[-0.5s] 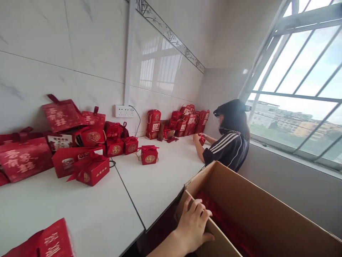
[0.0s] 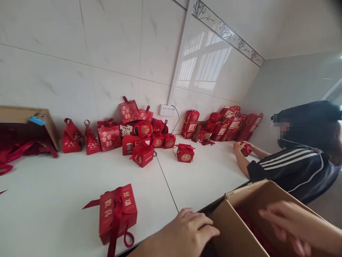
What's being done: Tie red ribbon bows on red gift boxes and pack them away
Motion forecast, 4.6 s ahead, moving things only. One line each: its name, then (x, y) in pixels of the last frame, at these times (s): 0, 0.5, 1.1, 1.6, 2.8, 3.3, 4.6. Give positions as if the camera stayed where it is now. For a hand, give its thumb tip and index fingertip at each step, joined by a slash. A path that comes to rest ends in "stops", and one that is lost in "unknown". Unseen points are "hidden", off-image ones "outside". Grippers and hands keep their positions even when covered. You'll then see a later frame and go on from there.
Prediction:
red gift box with ribbon bow: (143, 155) (141, 174) (137, 212) (138, 210) (140, 213) stops
left hand: outside/(222, 235) (144, 238)/(147, 217) (132, 189)/(130, 184) (130, 194)/(126, 200) (141, 202)/(139, 206) (141, 200)/(140, 202) (129, 200)/(121, 215)

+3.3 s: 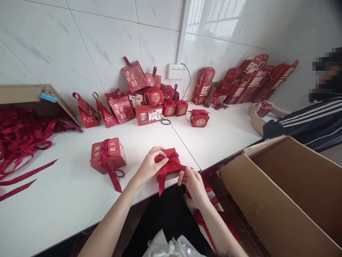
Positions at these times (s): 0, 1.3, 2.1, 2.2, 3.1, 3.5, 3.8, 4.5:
red gift box with ribbon bow: (168, 165) (169, 166) (190, 159) (207, 159) outside outside outside outside
left hand: (168, 158)/(167, 159) (158, 158)/(154, 168) (185, 167)/(182, 170) (207, 181)/(208, 185) (273, 174)/(267, 176) (264, 176)/(263, 172) stops
right hand: (186, 166)/(179, 178) (179, 154)/(185, 164) (188, 170)/(199, 147) (204, 170)/(220, 155) outside outside outside outside

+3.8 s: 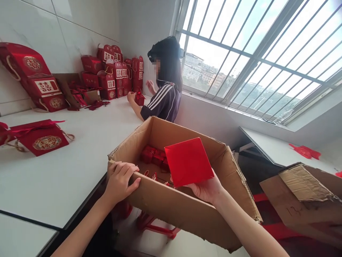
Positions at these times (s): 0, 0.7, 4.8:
left hand: (138, 175)/(138, 171) (137, 176)/(138, 172) (52, 244)/(63, 237)
right hand: (197, 156)/(184, 160) (194, 152)/(179, 155) outside

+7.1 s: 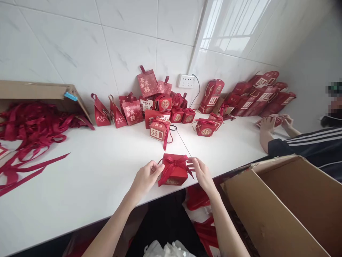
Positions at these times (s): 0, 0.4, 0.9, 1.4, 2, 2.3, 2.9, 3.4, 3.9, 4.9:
left hand: (163, 164)/(158, 172) (167, 174)/(158, 181) (168, 154)/(166, 155) (168, 159)/(164, 165) (167, 160)/(168, 160) (165, 162)/(167, 160) (166, 158)/(166, 164) (168, 158)/(166, 157) (167, 157)/(165, 161) (167, 161)/(159, 171)
right hand: (193, 157)/(186, 160) (187, 168)/(188, 175) (187, 185)/(189, 197) (182, 157)/(183, 163) (184, 160)/(184, 166) (184, 160)/(184, 166) (184, 160)/(184, 162) (184, 162)/(183, 164) (184, 162)/(183, 164) (185, 166)/(191, 177)

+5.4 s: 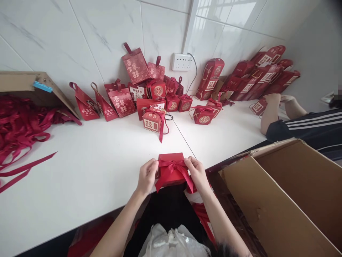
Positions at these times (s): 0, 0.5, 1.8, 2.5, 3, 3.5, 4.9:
red gift box with bow and cord handle: (172, 169) (171, 170) (171, 170) (184, 164) (279, 181) outside outside
left hand: (156, 160)/(152, 171) (168, 165)/(166, 170) (163, 161)/(154, 171) (185, 177)/(185, 179) (239, 153)/(238, 155) (279, 176)/(279, 175) (276, 177)/(268, 178)
right hand: (186, 157)/(188, 166) (171, 179)/(174, 157) (179, 155)/(185, 164) (185, 178)/(196, 148) (270, 197)/(338, 181) outside outside

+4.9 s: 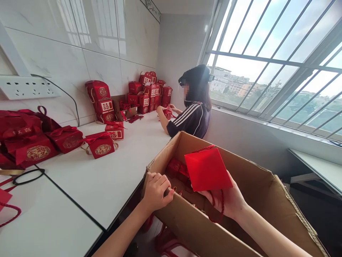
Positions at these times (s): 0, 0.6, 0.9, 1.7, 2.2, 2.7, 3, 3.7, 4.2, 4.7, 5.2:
right hand: (214, 168)/(205, 170) (218, 169)/(212, 166) (218, 168)/(209, 167) (216, 169)/(209, 170) (216, 169)/(210, 171) (220, 165)/(213, 164) (220, 165)/(211, 163) (221, 166)/(213, 164) (221, 166)/(212, 163) (219, 166)/(210, 163) (217, 164)/(210, 160)

